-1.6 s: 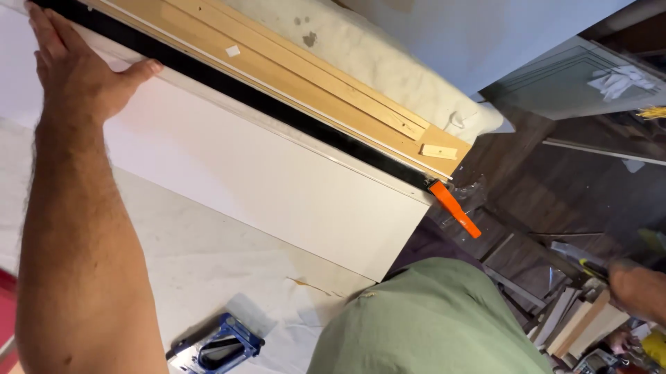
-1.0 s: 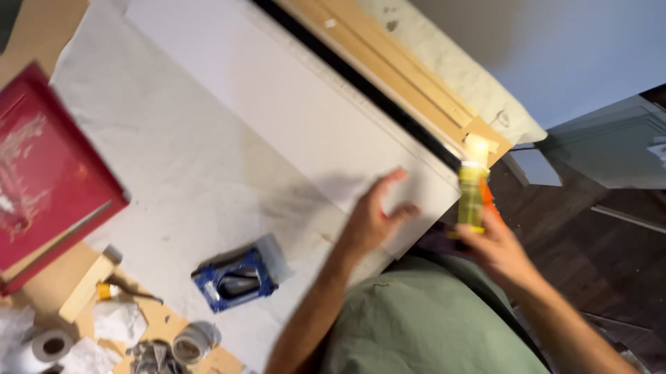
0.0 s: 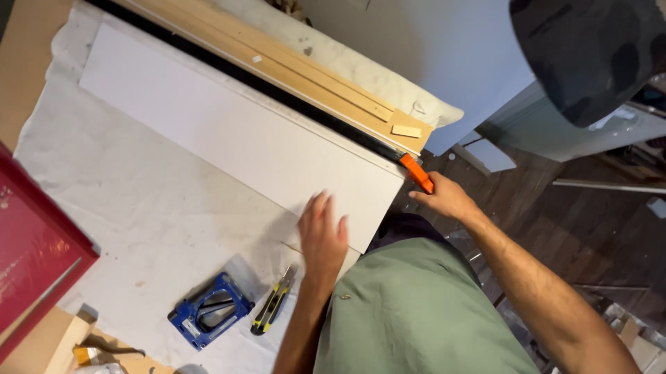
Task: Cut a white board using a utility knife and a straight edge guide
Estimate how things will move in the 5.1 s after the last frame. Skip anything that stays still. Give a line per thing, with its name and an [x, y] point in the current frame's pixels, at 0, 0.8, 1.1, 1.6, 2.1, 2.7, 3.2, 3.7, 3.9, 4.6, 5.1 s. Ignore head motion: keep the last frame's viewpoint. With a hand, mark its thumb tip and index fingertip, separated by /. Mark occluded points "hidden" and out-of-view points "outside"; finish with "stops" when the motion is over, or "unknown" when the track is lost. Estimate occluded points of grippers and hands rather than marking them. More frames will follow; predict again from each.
orange spring clamp: [417, 173] [408, 176] [410, 180] [410, 180] [410, 180] [413, 178] [427, 186] [433, 186] [434, 188] [418, 184] [418, 184]
long black straight edge: [241, 75] [241, 75] [241, 75] [241, 75] [241, 75] [256, 56] [252, 84] stops
left hand: [346, 214]/[332, 197] [400, 172]/[397, 143] [400, 172]/[396, 143] [400, 172]/[396, 144] [400, 172]/[396, 144] [388, 162]/[382, 134] [221, 56]/[195, 42] [207, 48]/[184, 35] [208, 49]/[184, 35] [202, 196]/[194, 193] [291, 306]/[276, 293]
right hand: [409, 196]/[423, 180] [413, 194]/[415, 184] [415, 197]/[416, 186] [415, 197]/[416, 185] [414, 197]/[416, 185] [417, 197]/[419, 187] [427, 202]/[429, 195] [432, 202]/[429, 194] [433, 205]/[431, 198] [442, 190]/[447, 168] [387, 232]/[384, 228]

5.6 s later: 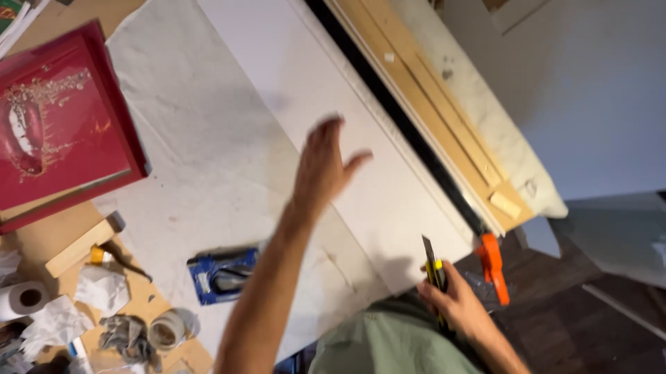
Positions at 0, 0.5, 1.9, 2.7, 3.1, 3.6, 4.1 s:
yellow and black utility knife: [437, 278] [505, 202] outside outside outside outside outside
left hand: [370, 155]/[342, 120] [346, 41]/outside [348, 55]/outside [356, 59]/outside [357, 58]/outside [356, 58]/outside [356, 57]/outside
right hand: [420, 283]/[422, 274] [491, 208]/[493, 211] outside outside outside outside outside

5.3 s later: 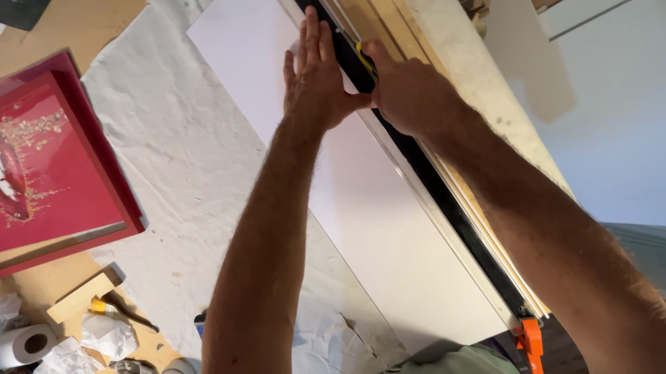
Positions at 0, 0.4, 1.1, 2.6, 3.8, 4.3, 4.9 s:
yellow and black utility knife: [367, 62] [398, 104] [447, 185] [523, 297] outside [401, 337] [369, 323]
orange spring clamp: [532, 344] [532, 344] [532, 344] [532, 344] [532, 344] [532, 344] [515, 319]
left hand: [376, 106]/[320, 22] [380, 103]/[322, 21] [377, 102]/[320, 21] [366, 96]/[315, 21] [357, 97]/[308, 22] [369, 340]/[348, 323] [514, 327]/[552, 315]
right hand: [380, 87]/[367, 52] [416, 127]/[400, 94] [464, 209]/[461, 172] [544, 340]/[539, 293] outside outside/[422, 351] [500, 344]/[518, 315]

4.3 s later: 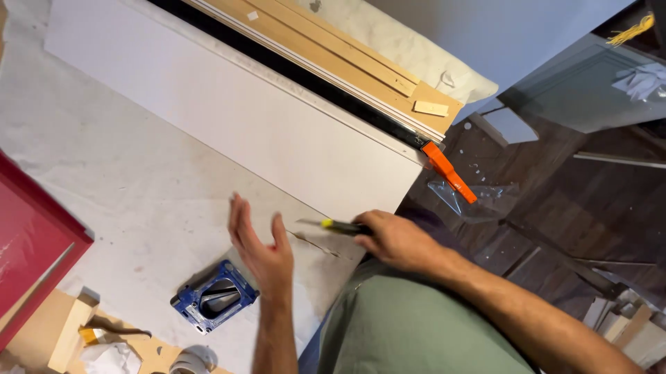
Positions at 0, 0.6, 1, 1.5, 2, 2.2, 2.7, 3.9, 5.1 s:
yellow and black utility knife: [343, 226] [309, 227] [309, 227] [309, 227] [309, 227] [309, 227] [309, 227] [374, 181] [352, 185]
orange spring clamp: [447, 171] [435, 167] [426, 167] [427, 168] [427, 168] [427, 168] [429, 165] [442, 171] [442, 171]
left hand: [280, 214]/[247, 202] [414, 160]/[427, 126] [426, 160]/[421, 125] stops
right hand: [357, 240]/[355, 222] [427, 191]/[437, 164] [428, 186]/[430, 172] [429, 185]/[433, 173] [429, 184]/[433, 173] [428, 184]/[432, 173] [431, 182]/[436, 169] [377, 194]/[383, 185] [357, 198]/[358, 190]

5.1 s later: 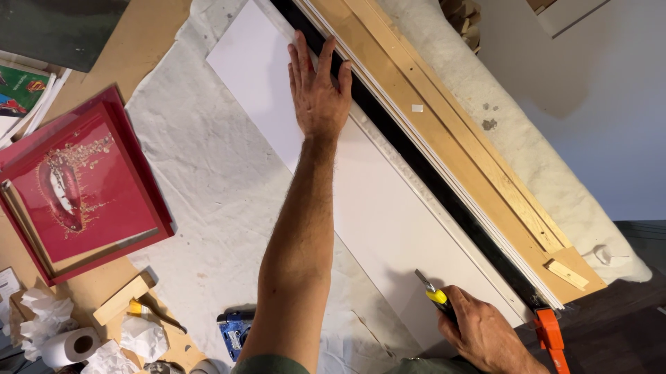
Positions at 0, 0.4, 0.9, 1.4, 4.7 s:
yellow and black utility knife: [441, 301] [440, 301] [440, 300] [462, 280] hidden
left hand: [347, 62]/[333, 38] [348, 63]/[332, 38] [349, 61]/[333, 36] [349, 62]/[321, 33] [371, 104]/[310, 32]
right hand: [441, 316]/[444, 306] [439, 316]/[444, 305] [440, 315]/[441, 300] [455, 280]/[447, 276] [345, 18]/[343, 17]

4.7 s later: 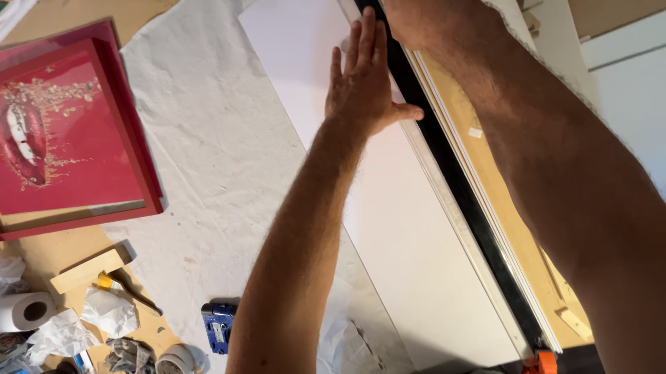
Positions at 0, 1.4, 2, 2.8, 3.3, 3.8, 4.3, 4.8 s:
yellow and black utility knife: hidden [520, 255] [549, 329] outside outside [368, 338] [339, 337] [339, 337]
orange spring clamp: [543, 364] [543, 364] [543, 364] [543, 364] [543, 364] [543, 364] outside [501, 326]
left hand: [422, 118]/[378, 21] [422, 116]/[380, 31] [416, 112]/[376, 25] [412, 113]/[374, 27] [403, 110]/[368, 40] [426, 255]/[434, 226] outside/[566, 349] [538, 366]/[564, 338]
right hand: [413, 10]/[410, 9] [553, 298]/[521, 250] outside/[549, 325] outside outside outside/[382, 355] outside [499, 349]/[506, 336]

